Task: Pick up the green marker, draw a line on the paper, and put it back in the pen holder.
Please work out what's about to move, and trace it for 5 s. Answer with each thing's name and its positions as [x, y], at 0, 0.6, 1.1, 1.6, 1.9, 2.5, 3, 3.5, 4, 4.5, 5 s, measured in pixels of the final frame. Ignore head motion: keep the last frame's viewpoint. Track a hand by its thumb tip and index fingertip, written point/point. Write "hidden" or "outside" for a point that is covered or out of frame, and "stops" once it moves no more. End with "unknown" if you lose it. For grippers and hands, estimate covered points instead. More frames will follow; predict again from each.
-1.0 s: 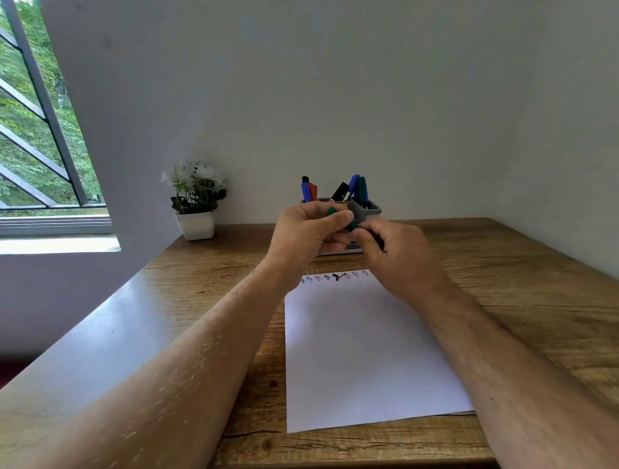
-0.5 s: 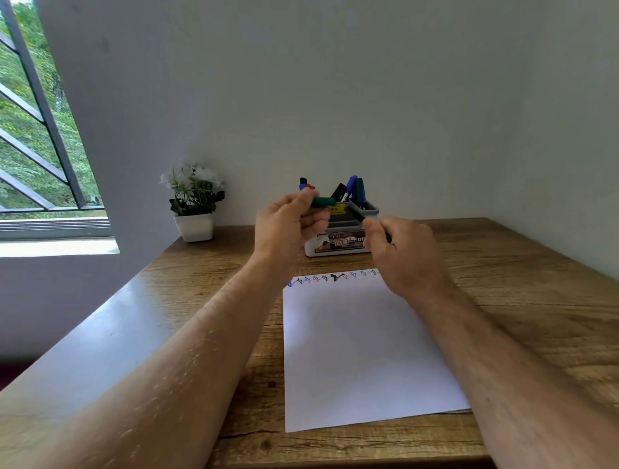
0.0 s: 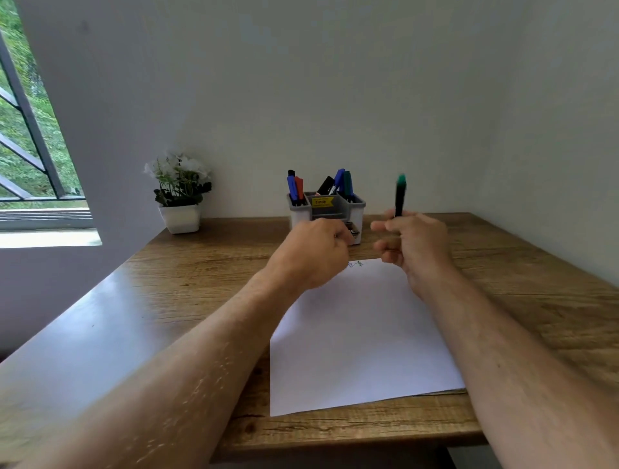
green marker with black barrel: [399, 207] [406, 234] [401, 236] [401, 236] [403, 235] [405, 225] [375, 226] [367, 222] [343, 223] [318, 195] [298, 177]
green marker cap: hidden hidden hidden hidden hidden hidden [311, 226] [329, 223] [317, 217] [289, 178] [294, 150]
left hand: [337, 239]/[352, 237] [354, 270]/[363, 264] [354, 269]/[363, 265] [354, 269]/[362, 264] [353, 269]/[362, 264] [329, 239]/[345, 223] [304, 219]/[296, 206] [319, 215]/[310, 210] [306, 210]/[301, 209] [296, 178]/[281, 170] [301, 156]/[299, 138]
right hand: [389, 220]/[383, 217] [377, 244]/[381, 250] [375, 243]/[380, 250] [374, 243]/[380, 248] [376, 244]/[383, 249] [369, 231]/[379, 228] [368, 220]/[364, 222] [349, 220]/[348, 216] [349, 221]/[345, 222] [350, 205]/[347, 211] [355, 205]/[352, 224]

